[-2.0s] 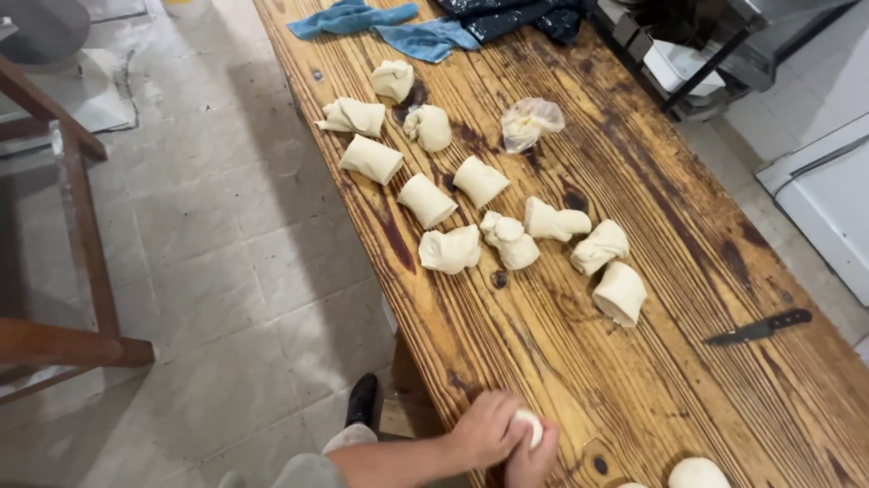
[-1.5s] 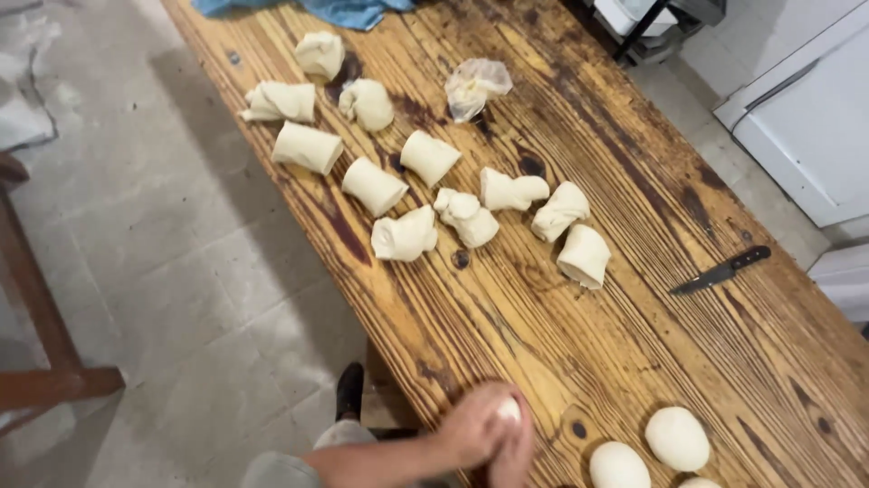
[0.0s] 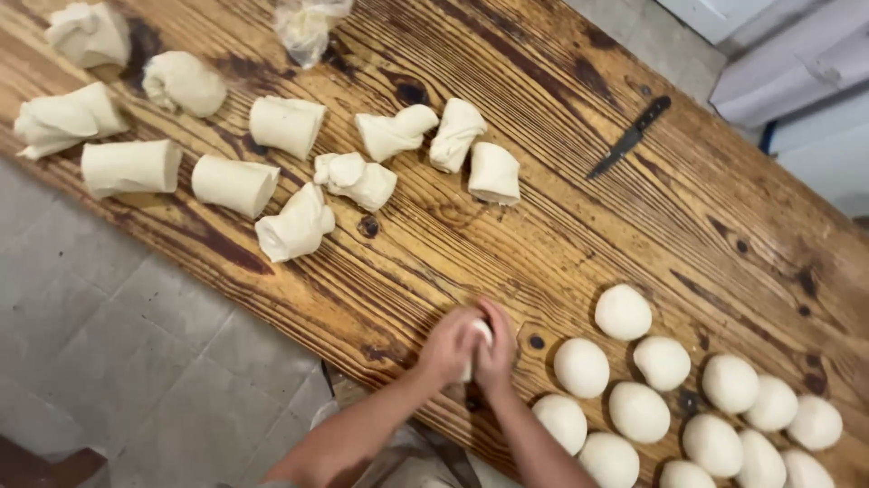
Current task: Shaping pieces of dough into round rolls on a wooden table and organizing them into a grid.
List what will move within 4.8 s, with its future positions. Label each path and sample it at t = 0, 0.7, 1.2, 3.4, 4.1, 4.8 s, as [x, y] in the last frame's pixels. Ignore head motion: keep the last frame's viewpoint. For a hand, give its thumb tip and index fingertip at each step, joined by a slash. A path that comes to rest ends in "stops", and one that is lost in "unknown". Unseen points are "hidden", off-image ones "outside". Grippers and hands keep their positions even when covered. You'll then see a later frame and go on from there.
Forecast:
round dough ball: [474, 344] [460, 358] [463, 360] [504, 382] stops
pale dough piece: [356, 179] [356, 179] [356, 179] [339, 174] [383, 333] [405, 397]
left hand: [480, 330]/[484, 315] [438, 344]/[453, 322] [432, 310]/[447, 289] [145, 369]/[154, 382] [382, 303]/[393, 304] [405, 396]/[404, 353]
right hand: [479, 328]/[479, 299] [498, 354]/[503, 328] [502, 352]/[497, 322] [330, 182]/[345, 159] [422, 350]/[421, 329] [404, 401]/[430, 366]

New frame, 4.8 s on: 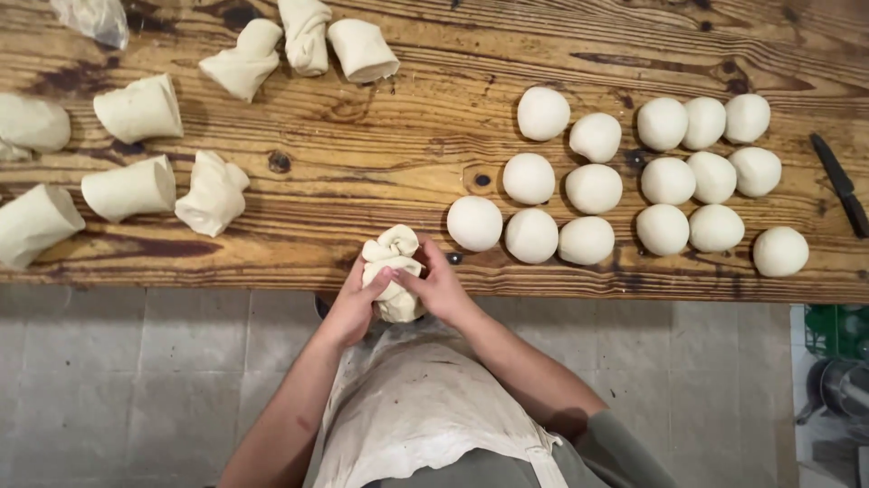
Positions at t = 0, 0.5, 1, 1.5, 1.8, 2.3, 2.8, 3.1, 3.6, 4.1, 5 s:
pale dough piece: [394, 271] [390, 274] [378, 217] [352, 204] [369, 250] [375, 240] [384, 230] [390, 231] [388, 220] [383, 219] [380, 230]
left hand: [390, 268]/[376, 241] [395, 274]/[382, 249] [295, 245]/[321, 221] [337, 198]/[338, 192] [351, 229]/[356, 246] [348, 212]/[359, 226] [361, 203]/[368, 212] [355, 200]/[351, 193] [348, 180]/[365, 187] [340, 179]/[354, 179] [358, 191]/[377, 208]
right hand: [392, 273]/[399, 235] [412, 272]/[411, 217] [364, 249]/[394, 226] [366, 194]/[358, 180] [388, 209]/[370, 233] [387, 211]/[365, 217] [395, 205]/[373, 209] [403, 197]/[394, 209] [405, 191]/[392, 198] [412, 180]/[399, 198] [397, 191]/[387, 204]

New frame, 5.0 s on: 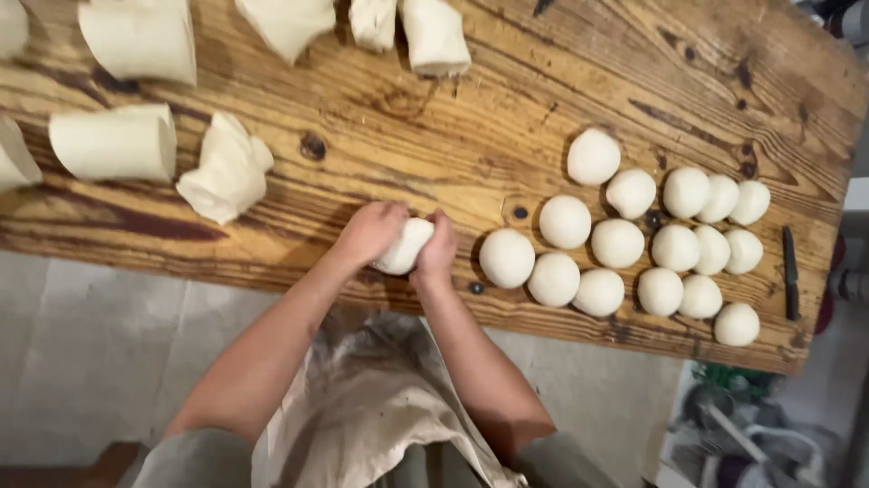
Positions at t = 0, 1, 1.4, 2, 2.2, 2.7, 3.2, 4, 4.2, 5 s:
pale dough piece: [405, 245] [381, 254] [400, 233] [397, 249] [400, 225] [431, 237] [400, 236] [398, 214] [425, 269] [387, 223]
left hand: [405, 210]/[415, 229] [383, 228]/[384, 233] [386, 205]/[386, 215] [401, 233]/[401, 235] [390, 198]/[390, 181] [422, 208]/[419, 217] [382, 200]/[386, 193] [379, 202]/[394, 183] [413, 266]/[426, 251] [379, 230]/[383, 199]
right hand: [436, 211]/[421, 221] [404, 223]/[391, 222] [444, 220]/[408, 206] [413, 236]/[408, 230] [428, 205]/[413, 204] [448, 205]/[439, 212] [423, 207]/[418, 222] [399, 203]/[394, 182] [429, 268]/[425, 250] [377, 223]/[379, 187]

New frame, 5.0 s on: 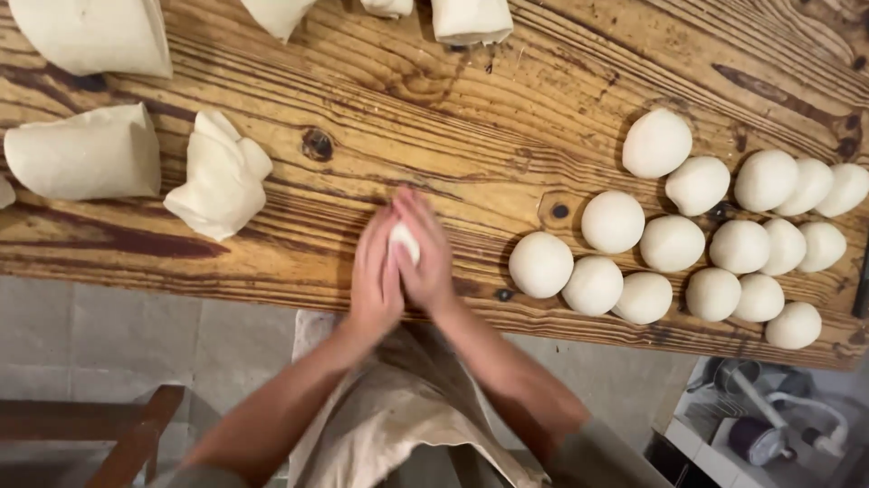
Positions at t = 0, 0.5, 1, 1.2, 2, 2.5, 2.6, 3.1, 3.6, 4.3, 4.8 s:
pale dough piece: [403, 244] [415, 267] [442, 245] [398, 242] [414, 246] [409, 260] [405, 262] [556, 207] stops
pale dough piece: [471, 19] [471, 19] [471, 19] [471, 19] [471, 19] [471, 19] [471, 19] [471, 19] [471, 19] [425, 192] [432, 226]
left hand: [393, 256]/[399, 217] [415, 282]/[415, 237] [442, 254]/[449, 203] [375, 248]/[387, 203] [354, 236]/[383, 174] [321, 252]/[368, 194] [357, 268]/[381, 228] [539, 163]/[544, 134] [287, 337]/[303, 326] [317, 253]/[333, 210] [414, 191]/[415, 193]
right hand: [391, 246]/[394, 197] [417, 282]/[419, 239] [444, 257]/[452, 213] [402, 258]/[414, 216] [445, 275]/[452, 238] [455, 303]/[459, 267] [444, 270]/[446, 233] [589, 213]/[597, 188] [490, 98]/[529, 62] [418, 192]/[444, 183] [484, 207]/[459, 208]

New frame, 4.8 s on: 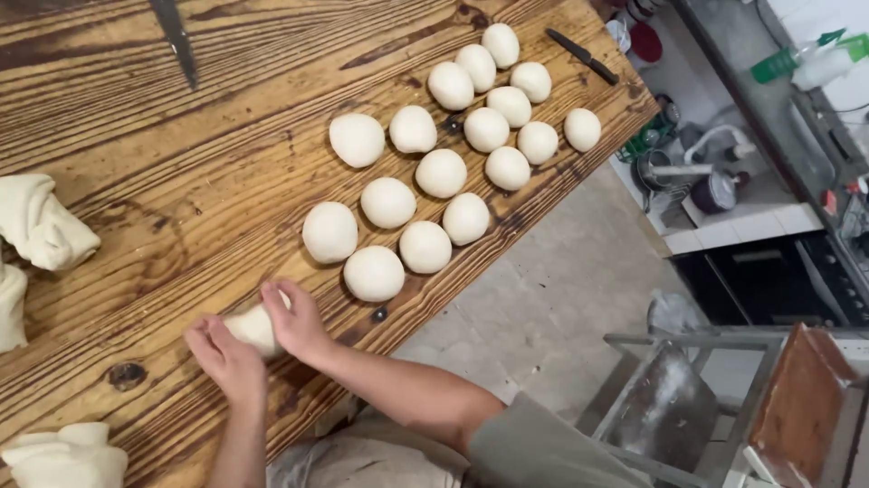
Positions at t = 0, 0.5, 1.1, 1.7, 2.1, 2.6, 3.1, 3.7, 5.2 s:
pale dough piece: [255, 329] [251, 353] [237, 316] [239, 341] [224, 340] [226, 341] [221, 334] [257, 343] [239, 330]
left hand: [213, 324]/[218, 324] [221, 331]/[248, 338] [199, 333]/[199, 320] [218, 346]/[215, 337] [218, 352]/[206, 333] [187, 354]/[196, 333] [215, 337]/[208, 328] [233, 347]/[239, 336] [229, 334]/[233, 329]
right hand: [264, 284]/[258, 300] [248, 319]/[245, 325] [265, 286]/[245, 286] [262, 302]/[245, 320] [233, 319]/[224, 320] [254, 306]/[245, 298] [232, 315]/[214, 314] [265, 318]/[249, 330] [245, 313]/[237, 322]

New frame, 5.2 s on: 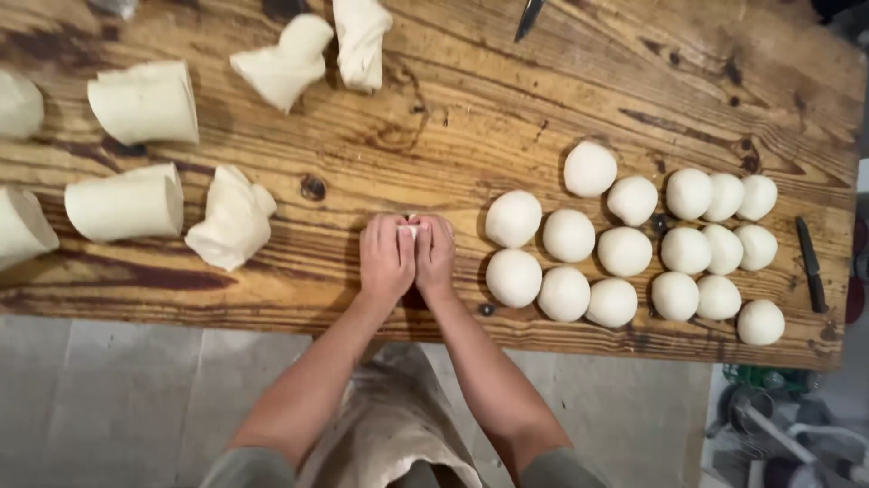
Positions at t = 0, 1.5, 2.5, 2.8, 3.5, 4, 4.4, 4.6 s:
pale dough piece: [410, 232] [411, 214] [413, 203] [451, 229] [402, 227] [401, 242] [382, 234] [388, 239]
left hand: [406, 229]/[406, 227] [409, 214]/[408, 201] [403, 199]/[408, 177] [452, 229]/[453, 205] [394, 236]/[396, 206] [395, 255]/[396, 222] [340, 226]/[364, 206] [353, 226]/[367, 199]
right hand: [428, 225]/[410, 225] [434, 209]/[420, 195] [422, 192]/[416, 173] [460, 234]/[456, 211] [403, 230]/[399, 208] [403, 255]/[407, 229] [404, 248]/[404, 217] [438, 231]/[433, 203]

